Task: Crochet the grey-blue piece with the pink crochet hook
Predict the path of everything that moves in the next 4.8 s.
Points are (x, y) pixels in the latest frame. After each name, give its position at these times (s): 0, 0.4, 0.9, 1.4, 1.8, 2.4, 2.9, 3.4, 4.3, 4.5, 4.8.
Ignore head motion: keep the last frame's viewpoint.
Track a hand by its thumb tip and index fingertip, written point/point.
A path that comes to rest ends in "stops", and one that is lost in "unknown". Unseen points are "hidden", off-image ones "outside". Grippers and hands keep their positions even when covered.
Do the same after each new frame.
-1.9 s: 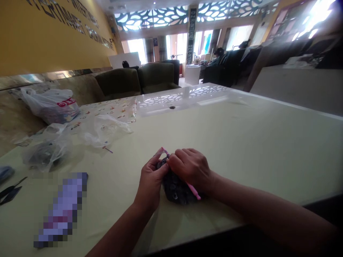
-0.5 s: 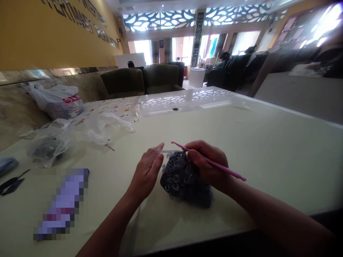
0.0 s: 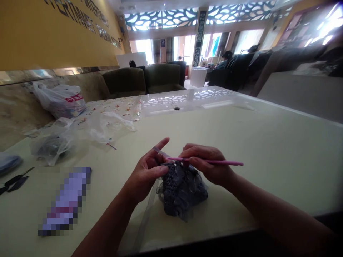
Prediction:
pink crochet hook: (206, 161) (210, 164) (196, 176) (195, 173) (202, 167) (203, 162) (200, 161) (204, 155) (198, 179) (202, 171) (207, 159)
grey-blue crocheted piece: (182, 188) (174, 185) (172, 181) (181, 191) (172, 183) (173, 183) (176, 181) (186, 178) (180, 207) (171, 198) (168, 195)
left hand: (169, 167)/(167, 140) (167, 166)/(165, 141) (169, 165)/(168, 152) (171, 166)/(169, 144) (165, 162)/(165, 145) (164, 165)/(169, 149) (168, 162)/(169, 149) (164, 155)/(162, 140) (176, 173)/(173, 143) (167, 168)/(166, 139) (164, 167)/(168, 144)
right hand: (186, 160)/(180, 163) (188, 166)/(179, 169) (176, 164)/(181, 171) (177, 173)/(179, 170) (182, 163)/(180, 168) (183, 158)/(183, 169) (181, 159)/(181, 166) (186, 147)/(189, 155) (180, 170)/(186, 176) (184, 164)/(191, 172) (189, 160)/(196, 170)

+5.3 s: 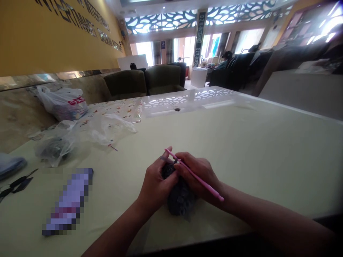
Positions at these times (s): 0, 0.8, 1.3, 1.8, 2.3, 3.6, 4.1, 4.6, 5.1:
pink crochet hook: (193, 174) (202, 163) (199, 171) (198, 170) (198, 168) (199, 174) (185, 182) (195, 175) (197, 172)
grey-blue crocheted piece: (179, 193) (186, 175) (183, 183) (182, 185) (183, 188) (176, 187) (175, 187) (179, 190) (178, 185)
left hand: (179, 170)/(176, 150) (156, 154)/(160, 157) (156, 149)/(161, 145) (156, 148)/(174, 153) (166, 156)/(176, 160) (169, 168)/(167, 144) (172, 165)/(166, 147) (174, 168)/(172, 149) (171, 165)/(165, 145)
right hand: (177, 162)/(174, 159) (184, 150)/(183, 153) (181, 161)/(178, 163) (180, 160)/(177, 162) (179, 161)/(175, 162) (180, 171)/(179, 175) (174, 164)/(177, 171) (175, 168)/(176, 165) (177, 163)/(181, 169)

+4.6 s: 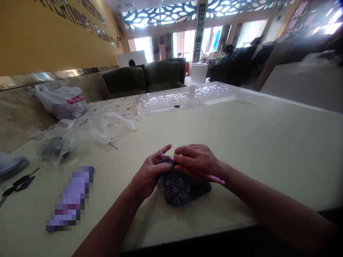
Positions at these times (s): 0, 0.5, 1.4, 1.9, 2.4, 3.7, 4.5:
pink crochet hook: (195, 171) (197, 168) (204, 160) (202, 159) (194, 166) (201, 157) (203, 163)
grey-blue crocheted piece: (180, 186) (178, 181) (174, 182) (181, 178) (179, 183) (173, 186) (182, 181)
left hand: (174, 165)/(172, 146) (171, 162)/(165, 142) (168, 162)/(169, 147) (170, 157)/(174, 148) (170, 158)/(158, 137) (168, 164)/(169, 143) (166, 156)/(172, 149)
right hand: (175, 165)/(176, 162) (177, 160)/(181, 165) (182, 158)/(189, 166) (178, 154)/(182, 160) (176, 160)/(179, 165) (183, 157)/(187, 166) (184, 152)/(180, 156)

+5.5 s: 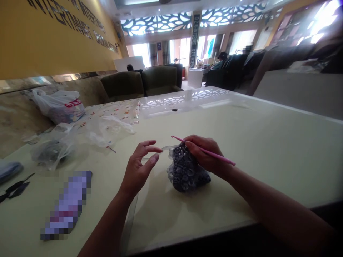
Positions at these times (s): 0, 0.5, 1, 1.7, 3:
pink crochet hook: (203, 150) (212, 138) (207, 145) (200, 154) (194, 167)
grey-blue crocheted piece: (185, 169) (195, 154) (192, 163) (186, 173) (178, 189)
left hand: (158, 154)/(162, 153) (142, 149)/(146, 144) (167, 159)/(176, 156) (135, 146)/(139, 132) (155, 150)/(162, 145)
right hand: (186, 142)/(183, 148) (195, 130)/(192, 136) (190, 138)/(187, 142) (183, 148)/(181, 153) (176, 161)/(174, 167)

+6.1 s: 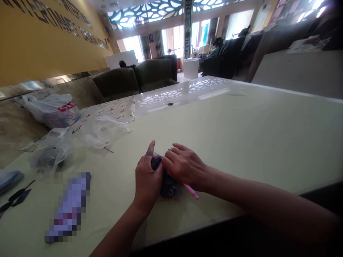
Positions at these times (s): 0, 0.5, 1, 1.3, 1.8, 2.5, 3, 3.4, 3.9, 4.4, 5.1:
pink crochet hook: (180, 181) (185, 175) (193, 167) (186, 159) (189, 156) (189, 172) (180, 178) (190, 171) (187, 155) (191, 153) (187, 156)
grey-blue crocheted piece: (168, 181) (173, 188) (167, 179) (172, 179) (172, 177) (169, 182) (169, 183) (174, 186) (173, 179) (176, 177) (174, 184)
left hand: (164, 160)/(152, 141) (171, 168)/(170, 147) (163, 160)/(160, 144) (166, 161)/(161, 144) (164, 158)/(158, 143) (164, 161)/(152, 138) (169, 159)/(154, 141) (169, 164)/(161, 141) (165, 160)/(160, 143) (155, 149)/(155, 139) (159, 153)/(153, 137)
right hand: (167, 161)/(171, 168) (167, 167)/(174, 168) (172, 160)/(176, 163) (169, 157)/(174, 163) (172, 155)/(177, 163) (169, 162)/(178, 169) (169, 160)/(174, 168) (169, 163)/(177, 165) (170, 156)/(176, 162) (172, 150)/(177, 156) (166, 157)/(170, 162)

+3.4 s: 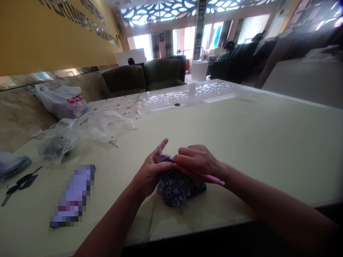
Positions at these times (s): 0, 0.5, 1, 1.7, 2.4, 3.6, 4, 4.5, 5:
pink crochet hook: (195, 172) (194, 156) (198, 154) (193, 156) (188, 154) (195, 165) (190, 175) (196, 171) (193, 171)
grey-blue crocheted piece: (177, 186) (177, 178) (181, 177) (179, 183) (175, 184) (175, 184) (176, 184) (176, 187) (175, 186)
left hand: (175, 163)/(167, 140) (171, 159)/(166, 141) (161, 147)/(161, 137) (165, 151)/(160, 135) (167, 154)/(159, 136) (168, 156)/(163, 135) (172, 158)/(159, 136) (173, 161)/(166, 138) (174, 162)/(160, 134)
right hand: (175, 162)/(182, 165) (177, 156)/(182, 162) (179, 149)/(183, 156) (173, 156)/(175, 161) (176, 162)/(173, 168) (176, 159)/(177, 162) (174, 158)/(177, 163) (176, 164)/(179, 165) (173, 159)/(180, 166)

